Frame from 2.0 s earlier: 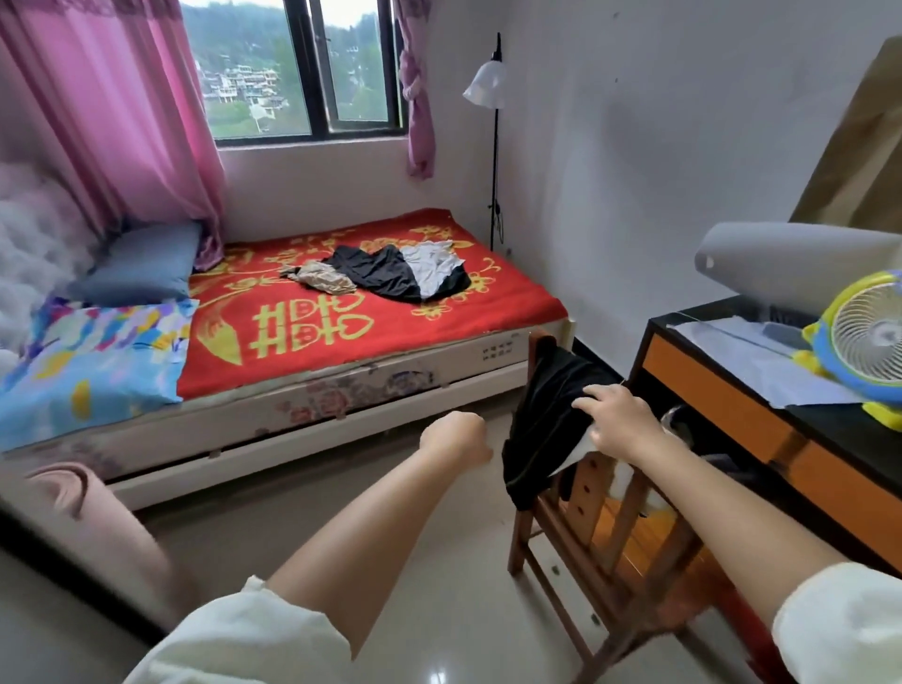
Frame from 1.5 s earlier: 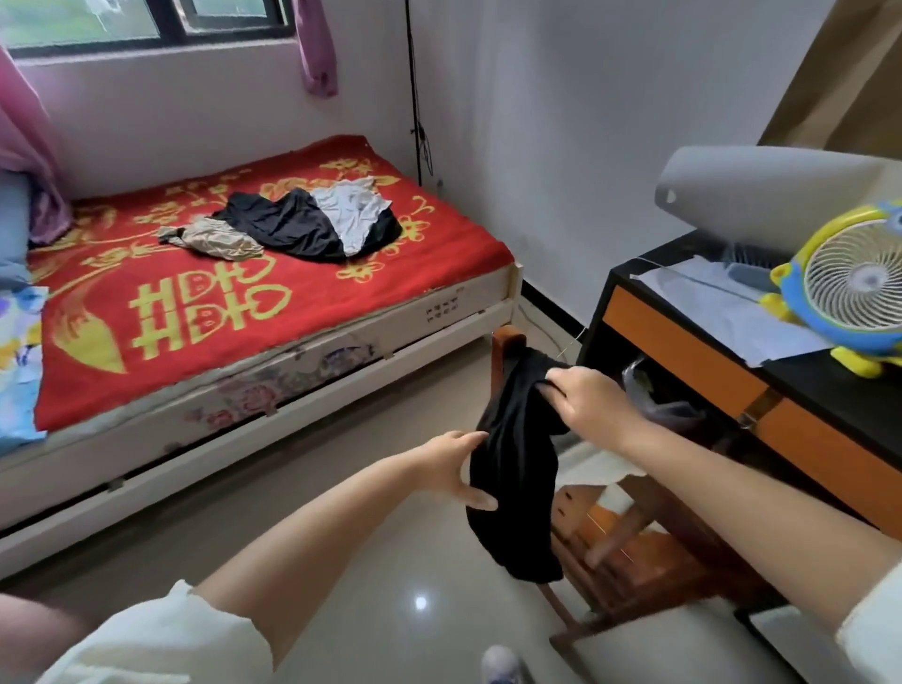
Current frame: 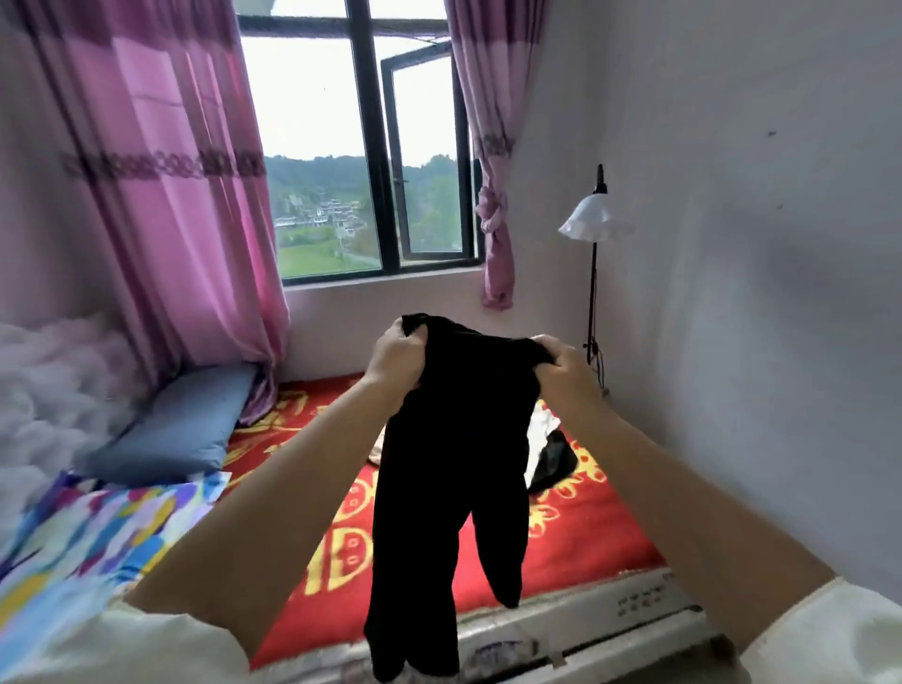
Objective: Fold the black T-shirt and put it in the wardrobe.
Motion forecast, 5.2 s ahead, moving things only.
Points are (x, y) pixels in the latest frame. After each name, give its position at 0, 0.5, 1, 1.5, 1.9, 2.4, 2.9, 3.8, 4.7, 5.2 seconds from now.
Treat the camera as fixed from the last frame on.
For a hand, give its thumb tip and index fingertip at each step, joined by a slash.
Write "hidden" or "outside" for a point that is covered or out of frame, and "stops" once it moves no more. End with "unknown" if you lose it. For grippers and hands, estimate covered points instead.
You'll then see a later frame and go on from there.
black T-shirt with grey square print: (451, 451) (396, 426) (378, 373) (344, 375) (334, 388) (320, 492) (320, 643) (321, 510) stops
left hand: (422, 323)/(432, 325) (363, 374)/(354, 341) (314, 315)/(316, 321) (276, 347)/(283, 350) (260, 321)/(266, 328) (234, 487)/(235, 484) (199, 603)/(202, 599) (245, 477)/(248, 477) (259, 498)/(254, 501) (267, 491)/(261, 495)
right hand: (532, 371)/(508, 359) (384, 317)/(379, 316) (418, 319)/(412, 319) (414, 320)/(399, 319) (386, 311)/(387, 320) (386, 469)/(399, 455) (411, 536)/(419, 528) (378, 444)/(380, 443) (360, 459)/(362, 455) (355, 460)/(356, 454)

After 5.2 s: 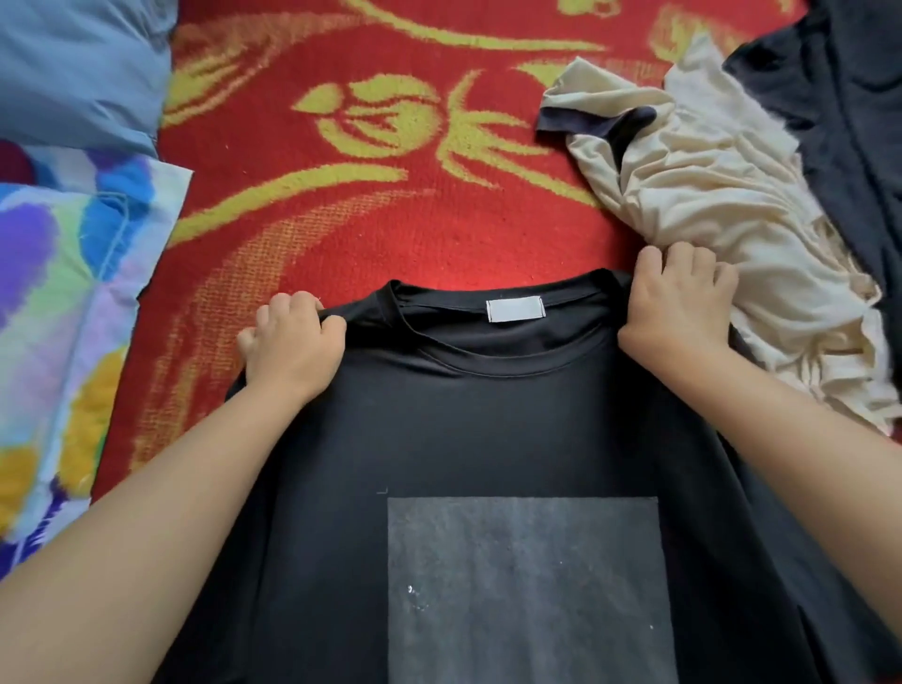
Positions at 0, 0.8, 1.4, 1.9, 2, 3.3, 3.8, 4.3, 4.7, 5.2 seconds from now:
black T-shirt with grey square print: (514, 508) (523, 496) (515, 619) (469, 653) (478, 644) (493, 658) outside (419, 652) (402, 644) (439, 642)
left hand: (325, 314)/(309, 307) (382, 292)/(349, 249) (233, 572)/(212, 563) (22, 573)/(10, 579) (84, 561)/(69, 555) (254, 596)/(261, 542) (238, 593)/(224, 567) (237, 593)/(249, 557) (238, 589)/(240, 568) (240, 589)/(239, 571)
right hand: (652, 306)/(654, 269) (500, 335)/(514, 270) (356, 550)/(373, 494) (351, 554)/(366, 489) (350, 553)/(364, 488) (374, 577)/(362, 510) (328, 421)/(333, 384) (349, 405)/(358, 410) (282, 338)/(282, 358) (320, 401)/(343, 394)

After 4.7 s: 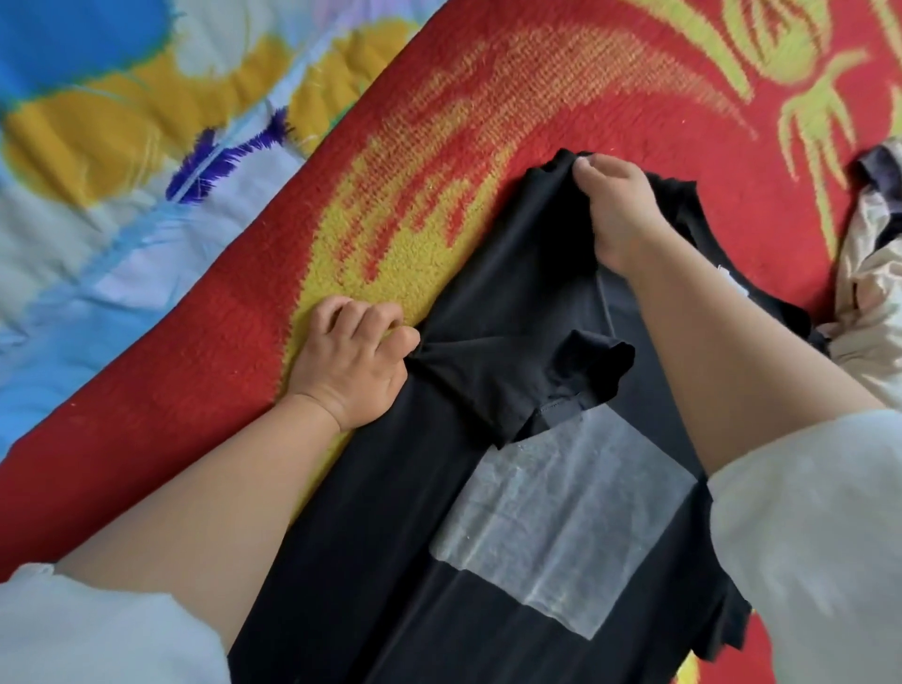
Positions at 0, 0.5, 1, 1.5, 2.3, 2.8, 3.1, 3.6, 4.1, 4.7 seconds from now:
black T-shirt with grey square print: (536, 472) (550, 485) (574, 522) (576, 557) (604, 510) (612, 511) (688, 604) (585, 530) (634, 543) (601, 554)
left hand: (391, 345)/(403, 330) (389, 345)/(398, 331) (388, 348)/(402, 336) (490, 423)/(488, 403) (679, 502)/(685, 448) (681, 510)/(665, 451) (661, 473)/(641, 435) (736, 441)/(721, 397) (836, 410)/(816, 400) (795, 453)/(797, 405)
right hand: (566, 163)/(571, 186) (608, 259)/(610, 264) (506, 435)/(538, 426) (592, 551)/(586, 541) (870, 638)/(883, 652) (870, 615)/(858, 619) (830, 577)/(836, 525) (690, 568)/(709, 546) (738, 590)/(748, 571) (737, 595)/(741, 562)

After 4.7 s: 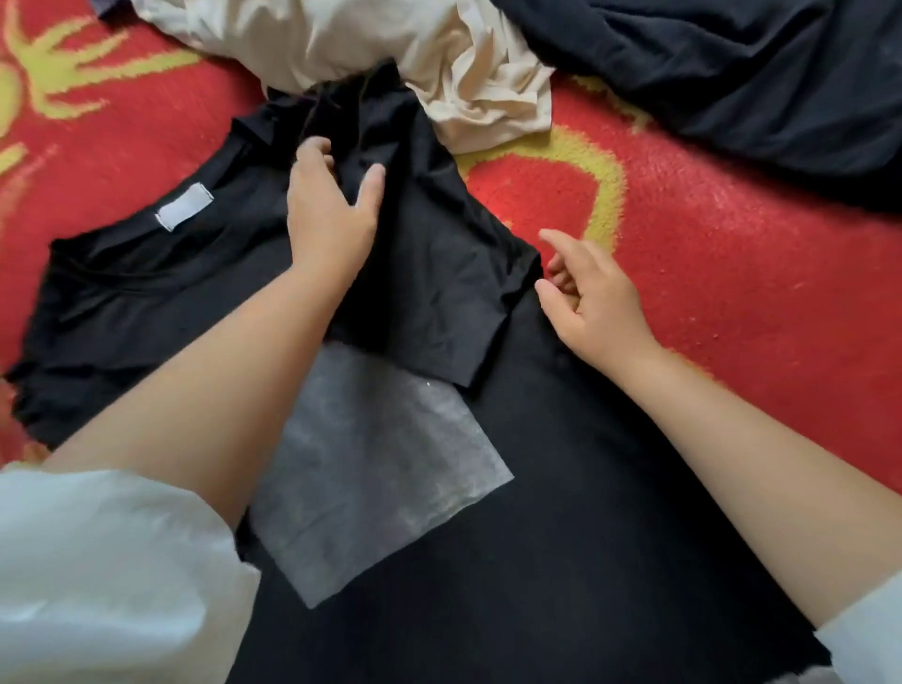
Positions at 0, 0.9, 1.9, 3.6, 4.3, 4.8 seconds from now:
black T-shirt with grey square print: (402, 437) (406, 535) (447, 619) outside outside (380, 508)
left hand: (370, 161)/(326, 141) outside outside outside outside (69, 504)/(72, 508)
right hand: (537, 279)/(534, 239) (761, 627)/(763, 622) (779, 644)/(785, 652) outside (673, 423)/(660, 400) (537, 251)/(542, 237)

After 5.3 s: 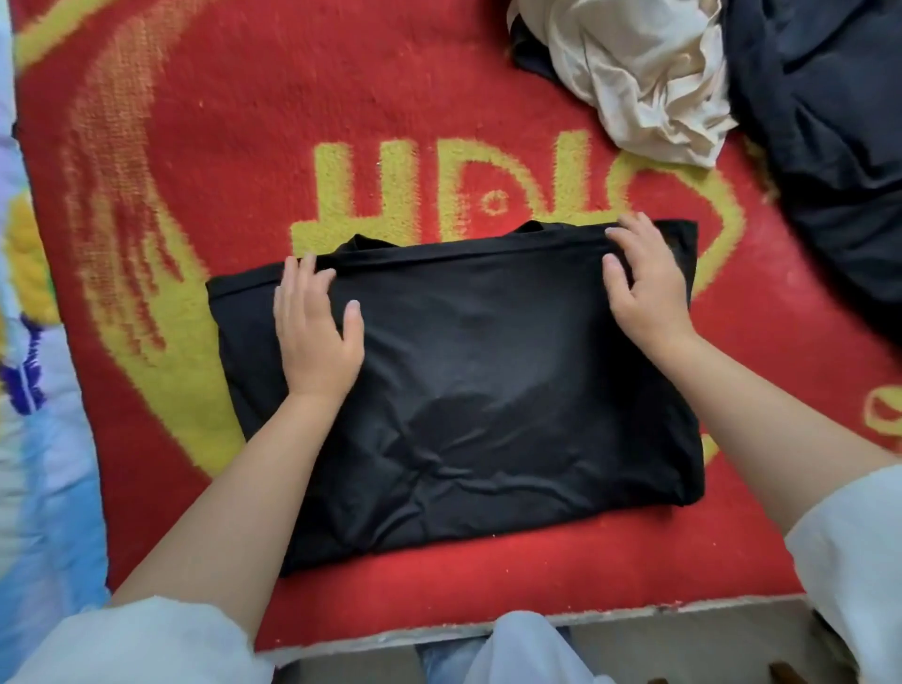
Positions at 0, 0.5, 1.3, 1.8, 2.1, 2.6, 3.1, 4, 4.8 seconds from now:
black T-shirt with grey square print: (472, 388) (474, 374) (481, 394) (476, 406) (536, 383) (593, 415) (548, 464) (365, 400) (356, 520)
left hand: (351, 302)/(331, 276) (389, 532)/(367, 492) (237, 578)/(265, 566) (428, 513)/(435, 454) (598, 370)/(628, 324) (646, 296)/(637, 296) (600, 302)/(614, 287) (207, 565)/(298, 516) (237, 676)/(307, 656)
right hand: (605, 257)/(603, 238) (581, 514)/(576, 477) (503, 558)/(491, 512) (678, 491)/(671, 491) (699, 479)/(705, 504) (664, 468)/(696, 459) (648, 526)/(635, 478) (481, 593)/(447, 518) (482, 633)/(440, 615)

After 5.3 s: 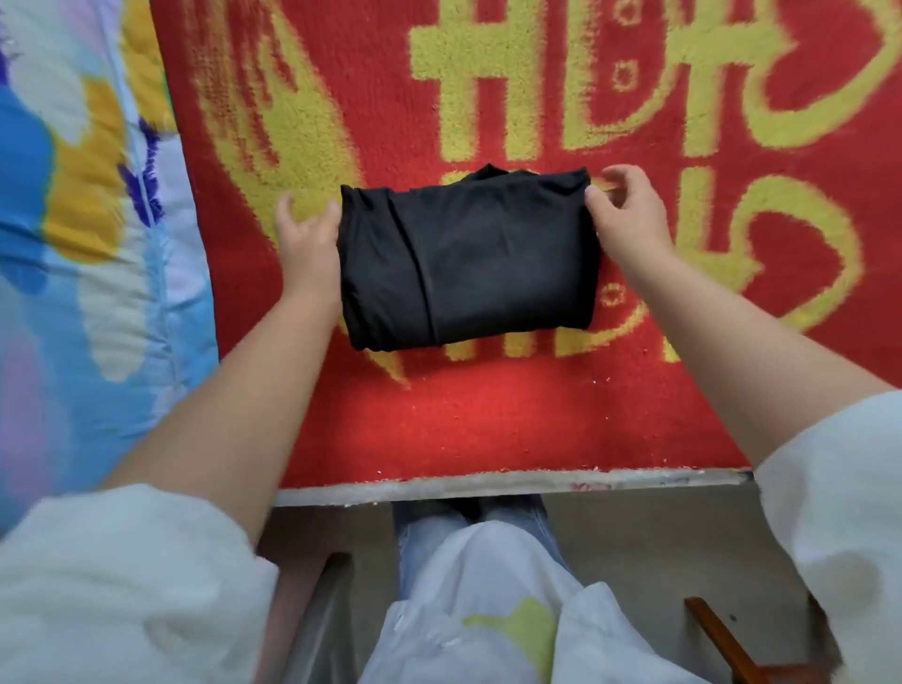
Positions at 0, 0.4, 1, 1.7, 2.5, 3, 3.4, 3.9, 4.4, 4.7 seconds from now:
black T-shirt with grey square print: (468, 261) (467, 257) (472, 259) (389, 258) (403, 262) (404, 288) outside hidden hidden hidden
left hand: (338, 208)/(303, 198) (451, 277)/(437, 241) (466, 270)/(454, 226) (262, 311)/(281, 295) (378, 294)/(367, 299) (385, 350)/(381, 345) outside unknown
right hand: (591, 185)/(596, 169) (511, 279)/(504, 248) (554, 274)/(568, 256) (395, 302)/(370, 264) (388, 225)/(363, 205) (408, 261)/(403, 257) unknown

